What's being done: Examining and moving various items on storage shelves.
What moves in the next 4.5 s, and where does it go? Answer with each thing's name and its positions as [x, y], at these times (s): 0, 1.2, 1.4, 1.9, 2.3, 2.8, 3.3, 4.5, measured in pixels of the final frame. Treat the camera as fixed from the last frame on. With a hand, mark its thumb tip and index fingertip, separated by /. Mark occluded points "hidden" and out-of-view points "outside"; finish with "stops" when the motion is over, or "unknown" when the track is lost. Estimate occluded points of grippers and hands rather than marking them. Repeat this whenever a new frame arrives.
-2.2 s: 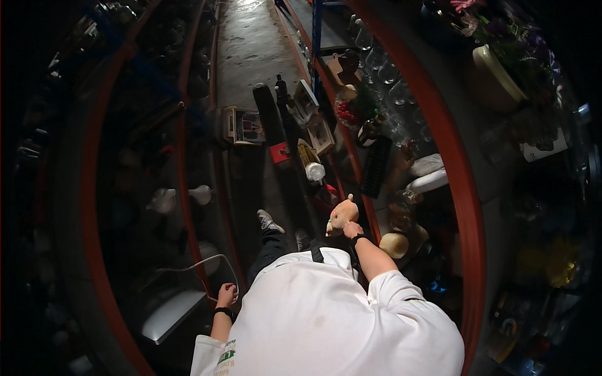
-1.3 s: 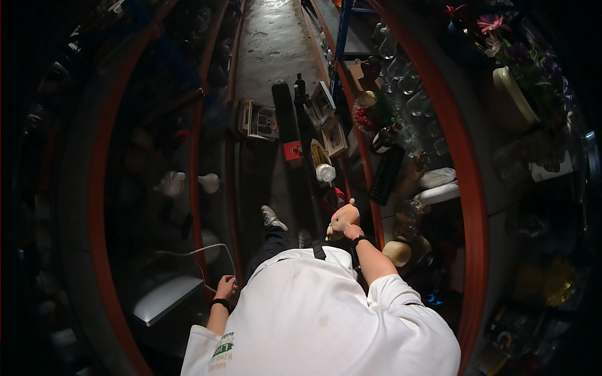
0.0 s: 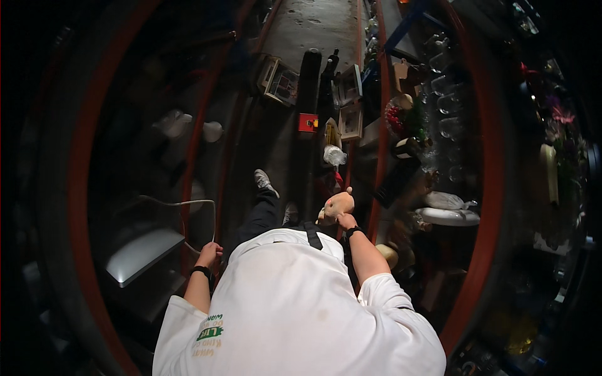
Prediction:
peach plush toy: [338, 205] [347, 139] [343, 133] [336, 128] [336, 128] [336, 128] hidden hidden
left hand: [215, 245]/[219, 247] [203, 195]/[204, 195] [200, 197]/[201, 198] [218, 196]/[218, 196] [229, 199]/[230, 199] [244, 220]/[246, 222] [273, 269]/[275, 270] [257, 293]/[257, 295]
right hand: [337, 214]/[339, 217] [349, 143]/[355, 148] [347, 135]/[352, 139] [348, 142]/[350, 143] [345, 158]/[348, 159] [325, 140]/[328, 144] [285, 157]/[286, 159] [253, 191]/[255, 187]

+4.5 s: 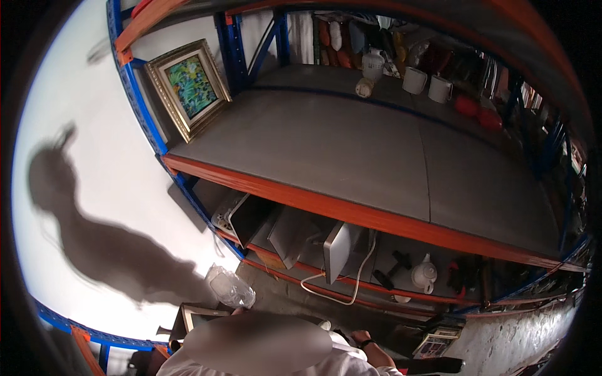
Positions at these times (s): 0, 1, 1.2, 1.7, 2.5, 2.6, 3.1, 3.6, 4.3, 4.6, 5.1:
gold-framed iris painting: [191, 87] [191, 87] [189, 86] [189, 86] [213, 96] [219, 99] [264, 113] [326, 171] [327, 197] [337, 203] [348, 206]
left hand: [248, 315]/[246, 313] [163, 109]/[154, 111] [172, 103]/[165, 111] [181, 98]/[175, 99] [174, 129]/[173, 123] [174, 138]/[171, 130] [182, 169]/[182, 155] [238, 212]/[240, 198] [253, 224]/[261, 214] [263, 237]/[269, 217] [265, 234]/[282, 232]
right hand: [349, 336]/[352, 338] [355, 326]/[354, 328] [355, 336]/[357, 337] [356, 335]/[357, 336] [371, 327]/[367, 329] [376, 325]/[374, 326] [448, 293]/[444, 289] [434, 264]/[429, 240] [408, 264]/[401, 261] [407, 271]/[400, 271] [407, 273]/[401, 272]

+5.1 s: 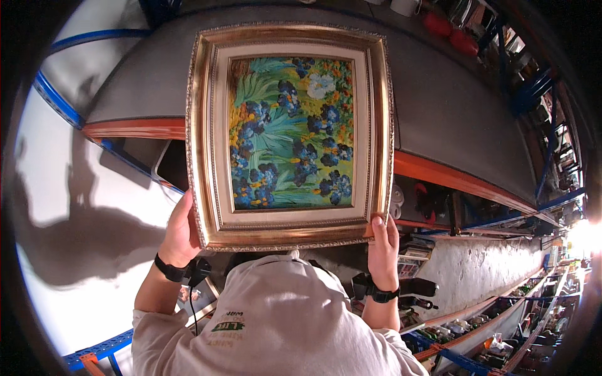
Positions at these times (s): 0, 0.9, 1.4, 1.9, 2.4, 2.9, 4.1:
gold-framed iris painting: [292, 133] [290, 127] [291, 124] [294, 127] [305, 124] [324, 143] [309, 315]
left hand: [186, 192]/[210, 182] [178, 209]/[203, 187] [176, 213]/[198, 187] [194, 222]/[198, 180] [204, 215]/[199, 179] [200, 199]/[204, 174] [252, 273]/[264, 282]
right hand: [380, 217]/[372, 215] [379, 216]/[372, 212] [372, 217]/[366, 212] [368, 214]/[360, 217] [361, 214]/[354, 208] [371, 232]/[375, 219] [346, 361]/[365, 353]

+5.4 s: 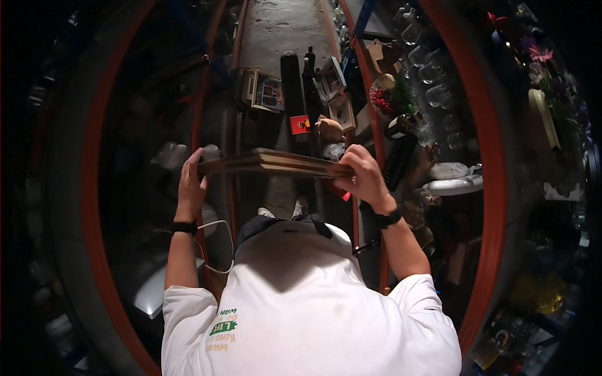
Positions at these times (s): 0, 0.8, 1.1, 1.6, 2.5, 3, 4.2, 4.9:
gold-framed iris painting: [273, 164] [342, 190] [346, 198] [335, 208] [338, 212] [335, 223] [336, 215] [333, 156]
left hand: [210, 175]/[202, 153] [230, 247]/[224, 239] [231, 252]/[226, 247] [231, 236]/[229, 231] [229, 241]/[228, 236] [224, 232]/[223, 227] [232, 211]/[232, 207] [228, 213]/[227, 209]
right hand: [340, 179]/[346, 167] [339, 208]/[348, 203] [340, 216]/[349, 213] [341, 223]/[349, 221] [346, 225]/[353, 222] [340, 234]/[348, 232] [341, 223]/[350, 220] [335, 155]/[345, 152]

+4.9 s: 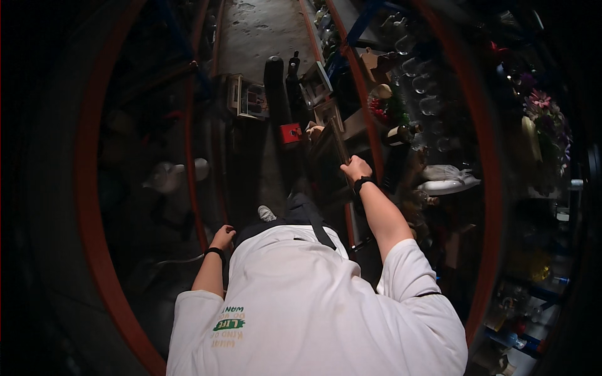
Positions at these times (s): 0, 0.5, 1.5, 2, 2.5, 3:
gold-framed iris painting: [332, 164] [327, 137] [303, 142] [305, 150] stops
left hand: [234, 232]/[231, 228] [227, 240]/[225, 239] [240, 252]/[240, 255] [237, 241]/[237, 244] [228, 232]/[228, 231] [229, 252]/[228, 251]
right hand: [344, 167]/[352, 163] [330, 139]/[337, 136] [308, 135]/[314, 134] [318, 144]/[321, 145] [319, 148]/[321, 150] [330, 194]/[331, 193]

